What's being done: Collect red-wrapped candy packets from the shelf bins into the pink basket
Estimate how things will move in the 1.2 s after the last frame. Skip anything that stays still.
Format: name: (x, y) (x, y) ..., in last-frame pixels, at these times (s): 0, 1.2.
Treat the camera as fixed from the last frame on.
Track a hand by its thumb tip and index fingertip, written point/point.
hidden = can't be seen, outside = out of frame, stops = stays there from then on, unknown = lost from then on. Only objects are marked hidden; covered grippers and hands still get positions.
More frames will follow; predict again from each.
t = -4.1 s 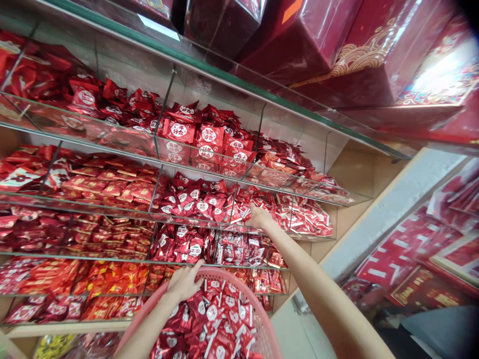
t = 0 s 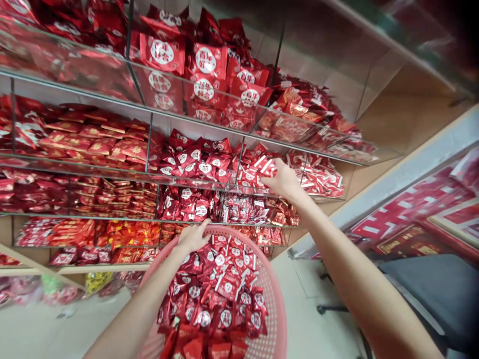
bunch of red-and-white candy packets: (264, 170) (253, 256)
right hand: (263, 178)/(270, 165) (252, 263)/(254, 245)

